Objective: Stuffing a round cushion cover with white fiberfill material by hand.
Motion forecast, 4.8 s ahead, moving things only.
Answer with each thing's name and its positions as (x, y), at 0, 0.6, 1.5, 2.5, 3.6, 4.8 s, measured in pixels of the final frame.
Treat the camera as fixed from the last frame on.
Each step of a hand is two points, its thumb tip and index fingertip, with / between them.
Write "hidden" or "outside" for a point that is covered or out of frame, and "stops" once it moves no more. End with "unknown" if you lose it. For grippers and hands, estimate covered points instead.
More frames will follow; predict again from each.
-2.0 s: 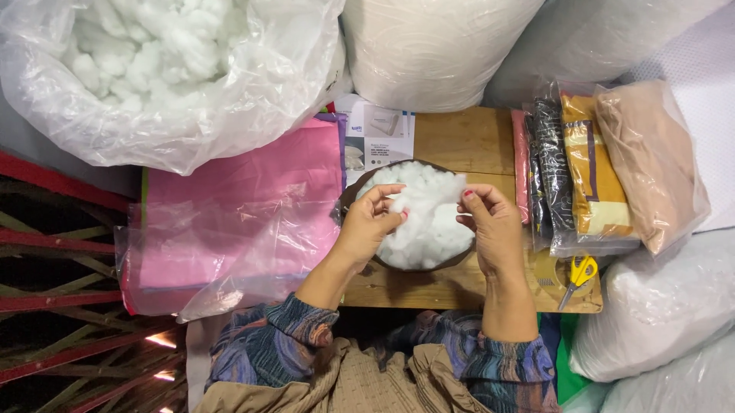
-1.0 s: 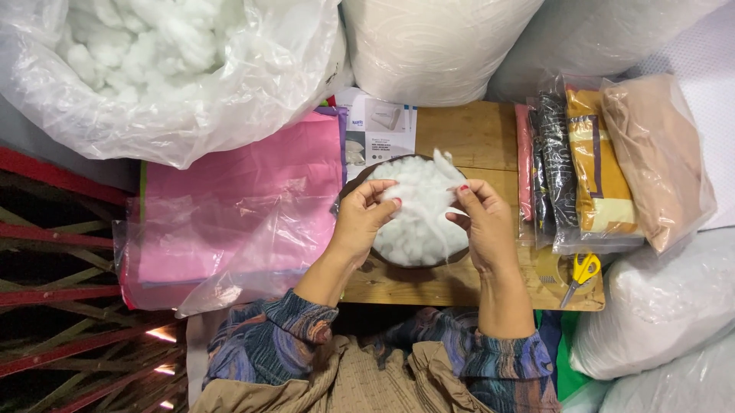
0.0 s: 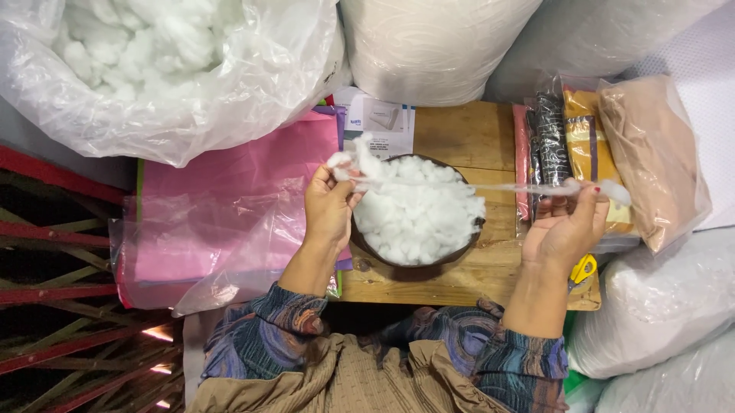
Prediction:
white fiberfill tuft: (465, 186) (407, 205) (416, 194) (424, 193) (417, 198) hidden
left hand: (353, 185)/(347, 161) (389, 211)/(392, 184) (389, 203)/(386, 186) (383, 196)/(377, 178) (375, 217)/(378, 180) (388, 233)/(391, 208)
right hand: (593, 188)/(589, 183) (425, 198)/(420, 200) (440, 194)/(440, 196) (471, 204)/(482, 192) (457, 201)/(461, 186) (401, 226)/(401, 198)

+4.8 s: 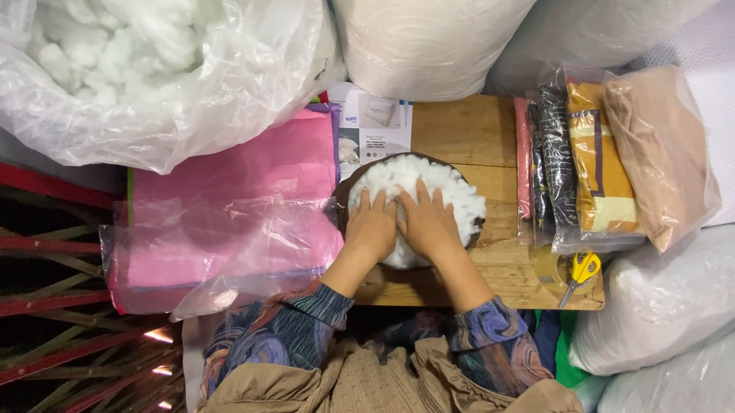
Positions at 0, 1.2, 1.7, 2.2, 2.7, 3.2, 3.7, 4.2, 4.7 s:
left hand: (388, 229)/(391, 203) (407, 242)/(401, 202) (411, 204)/(410, 175) (405, 201)/(400, 179) (398, 255)/(414, 202) (391, 245)/(403, 203) (422, 216)/(418, 191) (417, 232)/(409, 200) (422, 218)/(421, 184)
right hand: (402, 222)/(402, 192) (426, 202)/(431, 187) (419, 190)/(413, 164) (418, 195)/(414, 169) (438, 241)/(414, 196) (432, 239)/(409, 204) (467, 197)/(470, 181) (423, 213)/(431, 196) (483, 224)/(476, 229)

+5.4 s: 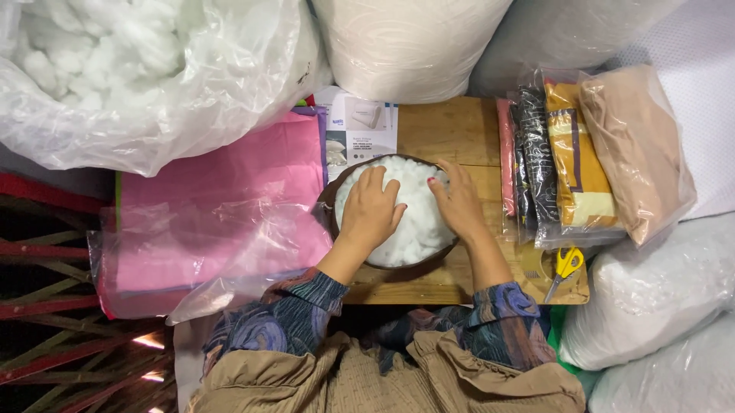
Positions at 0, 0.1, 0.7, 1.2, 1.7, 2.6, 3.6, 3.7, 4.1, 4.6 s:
white fiberfill tuft: hidden hidden hidden hidden hidden hidden (135, 11) (139, 13) (122, 9) (361, 191)
left hand: (401, 204)/(392, 187) (399, 211)/(386, 175) (377, 220)/(367, 189) (386, 222)/(382, 177) (370, 230)/(377, 196) (355, 189)/(363, 179) (172, 54)/(129, 4) (155, 49)/(151, 24) (91, 72)/(79, 32) (337, 201)/(349, 183)
right hand: (432, 183)/(438, 162) (412, 190)/(416, 164) (404, 203)/(407, 188) (414, 202)/(410, 167) (403, 241)/(388, 193) (371, 180)/(355, 159) (157, 11)/outside (162, 13)/(152, 8) outside (375, 221)/(370, 199)

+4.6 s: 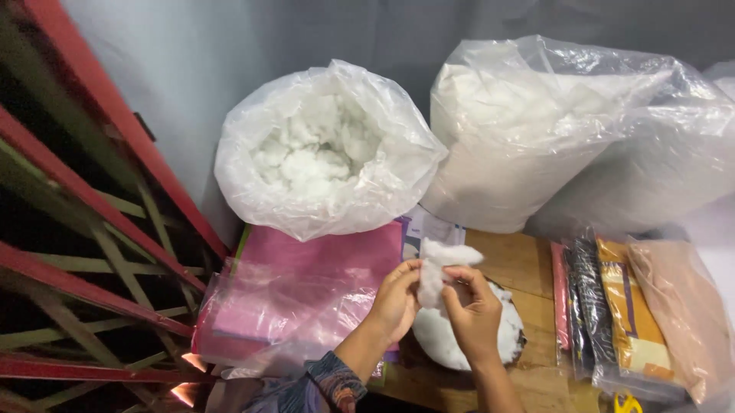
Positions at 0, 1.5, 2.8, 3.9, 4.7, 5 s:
white fiberfill tuft: (439, 268) (470, 283) (474, 280) (458, 285) (473, 292) (498, 271)
left hand: (417, 273)/(427, 263) (452, 274)/(448, 270) (430, 271)/(432, 277) (447, 283)/(444, 273) (456, 285)/(456, 287) (433, 262)/(435, 261)
right hand: (447, 292)/(447, 274) (509, 287)/(521, 276) (538, 273)/(531, 272) (480, 290)/(479, 274) (494, 281)/(491, 285) (520, 279)/(517, 281)

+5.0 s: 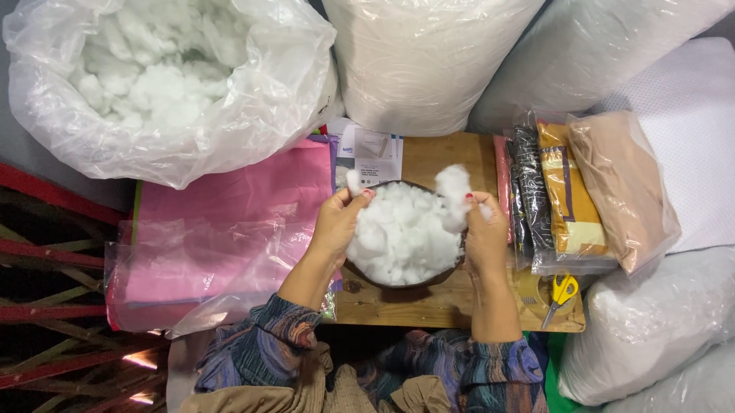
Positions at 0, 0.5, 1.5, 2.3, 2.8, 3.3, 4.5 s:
white fiberfill tuft: (442, 193) (399, 236) hidden hidden hidden hidden hidden
white fiberfill clump: hidden hidden hidden (410, 219) (419, 208) (423, 211) (400, 205)
left hand: (368, 196)/(371, 194) (403, 230)/(401, 215) (374, 241)/(381, 232) (392, 200)/(399, 195) (404, 209)/(400, 187) (392, 227)/(399, 191) (381, 228)/(390, 190)
right hand: (467, 196)/(465, 199) (408, 217)/(414, 216) (386, 257)/(397, 222) (436, 226)/(428, 210) (425, 225)/(427, 209) (454, 210)/(448, 209) (395, 211)/(418, 180)

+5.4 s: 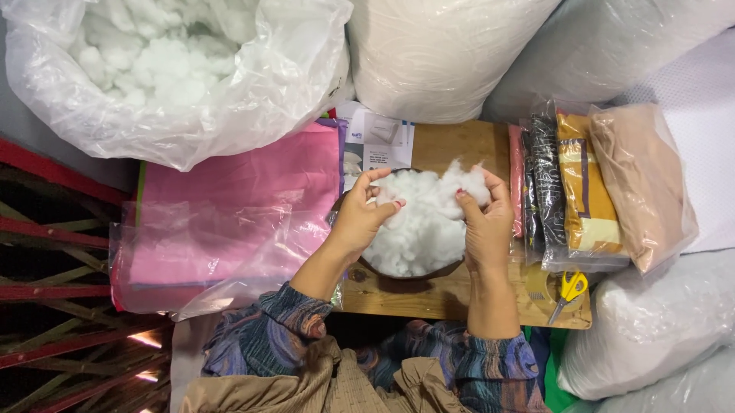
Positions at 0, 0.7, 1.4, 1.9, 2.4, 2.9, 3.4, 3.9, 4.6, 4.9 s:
white fiberfill clump: (432, 195) (398, 227) hidden hidden hidden hidden hidden hidden hidden hidden
white fiberfill tuft: hidden hidden (445, 203) (423, 200) (432, 194) (485, 181) (430, 193) (433, 201) (422, 197) (484, 184)
left hand: (399, 207)/(387, 170) (385, 235)/(388, 217) (389, 225)/(393, 201) (428, 222)/(407, 196) (404, 206)/(401, 198) (379, 186)/(373, 183) (403, 202)/(398, 208) (410, 222)/(409, 211) (401, 212)/(393, 186) (413, 238)/(417, 214)
right hand: (459, 191)/(479, 168) (408, 234)/(401, 221) (441, 220)/(444, 201) (418, 205)/(434, 196) (461, 187)/(468, 181) (480, 185)/(487, 180) (448, 192)/(458, 186) (468, 193)/(459, 183) (435, 201)/(435, 185) (489, 185)/(497, 173)

